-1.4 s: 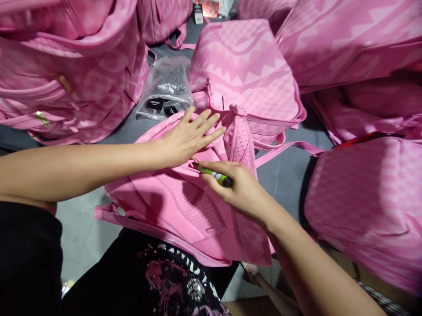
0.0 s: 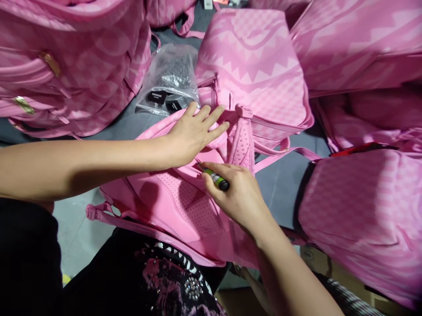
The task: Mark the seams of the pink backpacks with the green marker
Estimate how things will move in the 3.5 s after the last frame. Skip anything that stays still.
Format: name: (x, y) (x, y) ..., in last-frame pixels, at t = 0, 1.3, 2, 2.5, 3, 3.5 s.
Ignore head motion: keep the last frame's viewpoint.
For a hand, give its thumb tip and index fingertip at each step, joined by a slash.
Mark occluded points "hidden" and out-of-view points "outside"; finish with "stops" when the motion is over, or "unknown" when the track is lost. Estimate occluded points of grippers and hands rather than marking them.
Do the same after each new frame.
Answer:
green marker: (214, 177) (191, 167) (184, 163) (180, 161) (189, 163) (194, 163)
pink backpack: (185, 197) (198, 203) (192, 198) (191, 199) (176, 192) (178, 179)
left hand: (203, 154)/(232, 126) (166, 138)/(191, 97) (167, 136)/(191, 100) (167, 136)/(190, 101) (169, 102)/(166, 105) (171, 107)/(166, 107)
right hand: (203, 173)/(196, 165) (181, 164)/(175, 151) (175, 160)/(171, 147) (175, 160)/(169, 147) (182, 161)/(175, 150) (188, 162)/(181, 150)

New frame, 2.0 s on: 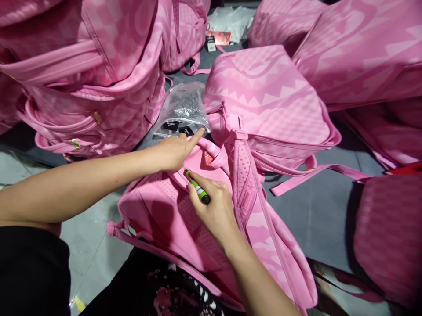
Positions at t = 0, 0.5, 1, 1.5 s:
green marker: (197, 187) (193, 185) (202, 187) (207, 187)
pink backpack: (208, 224) (207, 224) (190, 216) (192, 203)
left hand: (181, 160)/(201, 129) (181, 160)/(201, 130) (182, 130)/(180, 132) (184, 134)/(180, 133)
right hand: (189, 184)/(184, 172) (189, 183)/(183, 171) (195, 185)/(188, 174) (201, 186)/(194, 174)

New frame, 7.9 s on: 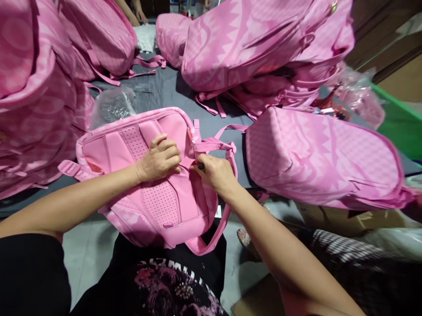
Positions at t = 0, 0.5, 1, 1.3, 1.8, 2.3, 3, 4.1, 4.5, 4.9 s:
green marker: (200, 166) (197, 146) (194, 122) (211, 158) (216, 171) (209, 162) (210, 159) (178, 180) (164, 188) (171, 195)
pink backpack: (152, 178) (156, 186) (152, 179) (145, 173) (145, 170) (141, 167) (140, 167) (142, 207) (143, 228) (158, 213)
left hand: (185, 171)/(177, 163) (184, 165)/(178, 161) (149, 128)/(145, 111) (179, 163)/(177, 145) (184, 167)/(181, 169) (181, 167)/(182, 169) (180, 166)/(180, 168) unknown
right hand: (193, 166)/(195, 164) (188, 161)/(186, 167) (157, 116)/(157, 122) (218, 132)/(202, 140) (202, 165)/(203, 167) (191, 163)/(195, 167) (193, 162)/(196, 167) unknown

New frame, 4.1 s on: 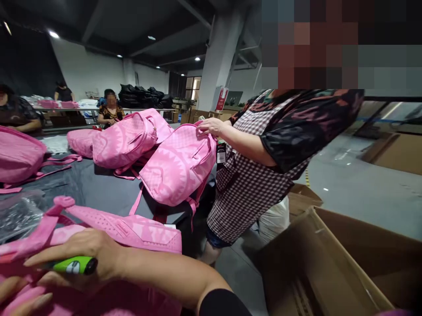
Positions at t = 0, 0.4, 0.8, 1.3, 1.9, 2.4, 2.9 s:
green marker: (92, 251) (74, 270) (85, 273) (82, 262) (81, 260) (71, 270) (70, 265)
pink backpack: outside outside (73, 314) (73, 308) (70, 301) (68, 304) (65, 299)

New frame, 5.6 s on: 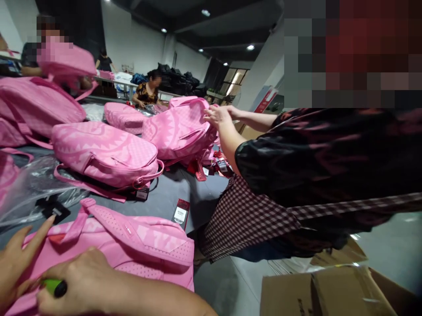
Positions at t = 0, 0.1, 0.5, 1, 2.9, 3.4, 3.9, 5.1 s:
green marker: hidden (60, 282) (76, 265) (63, 270) (38, 207) (104, 185) (64, 220) (72, 256)
pink backpack: hidden outside (81, 296) (72, 292) (53, 275) (53, 275) (53, 275) (60, 315)
small black tag: (57, 212) (57, 212) (57, 212) (57, 212) hidden hidden hidden (56, 264)

